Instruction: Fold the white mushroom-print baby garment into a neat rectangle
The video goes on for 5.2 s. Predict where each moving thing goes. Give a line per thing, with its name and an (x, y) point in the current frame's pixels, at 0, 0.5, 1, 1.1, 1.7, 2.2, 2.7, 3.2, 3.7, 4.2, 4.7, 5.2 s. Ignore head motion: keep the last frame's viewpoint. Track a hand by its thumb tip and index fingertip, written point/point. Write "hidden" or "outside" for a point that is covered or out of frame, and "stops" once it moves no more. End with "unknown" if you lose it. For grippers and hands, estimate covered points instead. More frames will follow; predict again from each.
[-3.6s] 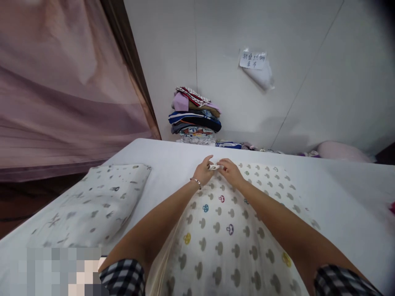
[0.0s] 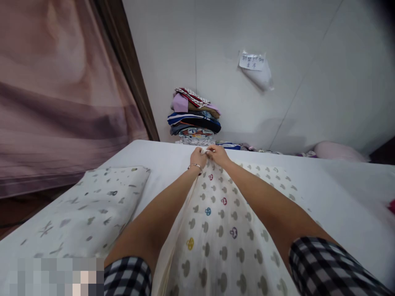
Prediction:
white mushroom-print cloth: (226, 226) (237, 227) (237, 227) (236, 225) (237, 224) (237, 222) (239, 219) (246, 222) (255, 229) (260, 248) (263, 247) (273, 275)
right hand: (209, 153)/(206, 152) (266, 170)/(266, 170) (279, 165)/(283, 167) (280, 165)/(283, 165) (249, 168)/(248, 162) (245, 171)/(247, 164) (271, 181)/(272, 174) (294, 227)/(292, 211) (334, 284)/(326, 256) outside outside outside

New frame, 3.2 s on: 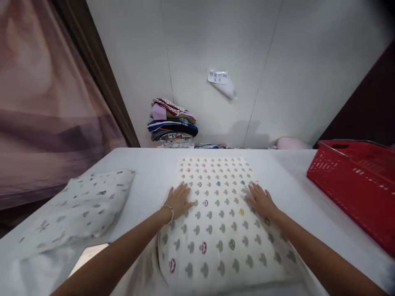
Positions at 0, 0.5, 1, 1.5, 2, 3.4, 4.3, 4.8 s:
white mushroom-print cloth: (216, 199) (219, 200) (219, 208) (223, 208) (223, 217) (220, 221) stops
left hand: (193, 201)/(191, 188) (184, 231)/(181, 214) (166, 270)/(167, 247) (164, 288)/(169, 268) (152, 274)/(152, 277) (157, 270)/(160, 272) (153, 267)/(152, 275) (154, 268)/(155, 274)
right hand: (248, 196)/(249, 187) (267, 223)/(266, 210) (304, 271)/(296, 252) (303, 270)/(299, 254) (235, 281)/(229, 271) (168, 270)/(167, 276) (166, 266)/(168, 266) (161, 273)/(159, 273)

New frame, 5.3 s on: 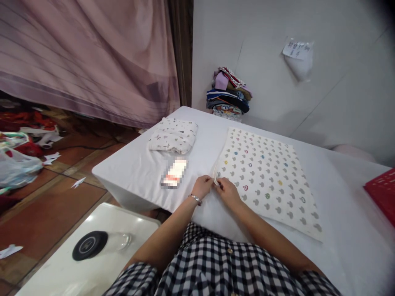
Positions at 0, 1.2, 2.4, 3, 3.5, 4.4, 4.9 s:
right hand: (216, 184)/(215, 184) (217, 186)/(215, 184) (220, 183)/(217, 185) (222, 164)/(220, 161) (220, 164)/(220, 167) stops

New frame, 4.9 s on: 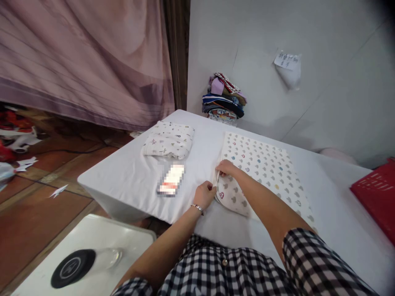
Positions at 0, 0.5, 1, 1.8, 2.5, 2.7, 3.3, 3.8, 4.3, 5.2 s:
left hand: (214, 188)/(213, 190) (214, 188)/(213, 191) (214, 188)/(213, 191) (213, 188)/(212, 191) (214, 188)/(214, 190) (214, 188)/(213, 190) (212, 188)/(212, 189) (210, 189)/(209, 182) stops
right hand: (217, 170)/(218, 173) (217, 171)/(218, 174) (217, 169)/(217, 172) (217, 167)/(216, 167) (216, 169)/(216, 171) (215, 169)/(214, 171) (216, 176)/(212, 174) (224, 210)/(216, 200) (296, 239)/(286, 227) (314, 238)/(312, 221)

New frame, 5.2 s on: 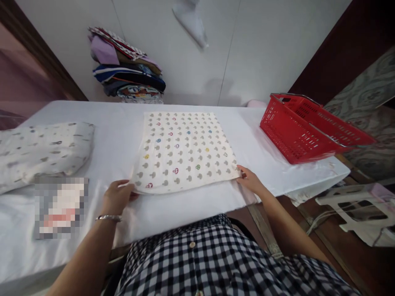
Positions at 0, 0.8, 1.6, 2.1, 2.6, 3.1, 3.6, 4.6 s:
right hand: (238, 179)/(236, 167) (244, 177)/(239, 170) (242, 175)/(238, 172) (241, 176)/(236, 174) (231, 180)/(228, 180) (231, 178)/(227, 180) (232, 179)/(227, 178) (232, 175)/(227, 175)

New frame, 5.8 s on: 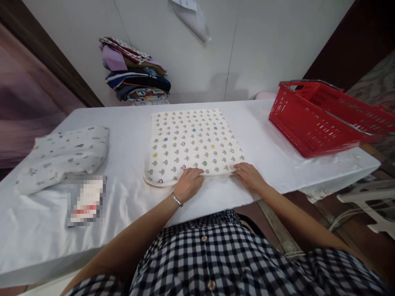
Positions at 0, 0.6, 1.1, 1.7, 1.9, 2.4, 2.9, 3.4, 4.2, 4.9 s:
left hand: (202, 179)/(203, 180) (203, 180)/(203, 182) (200, 172)/(204, 167) (201, 176)/(203, 176) (202, 180)/(203, 180) (200, 178)/(203, 178) (200, 178)/(204, 176) (202, 179)/(205, 175) (200, 180)/(204, 180) (202, 177)/(203, 178)
right hand: (238, 174)/(236, 176) (239, 175)/(235, 176) (236, 167)/(232, 166) (234, 171)/(231, 172) (233, 175)/(231, 176) (235, 175)/(229, 174) (233, 175)/(228, 173) (234, 171)/(230, 171) stops

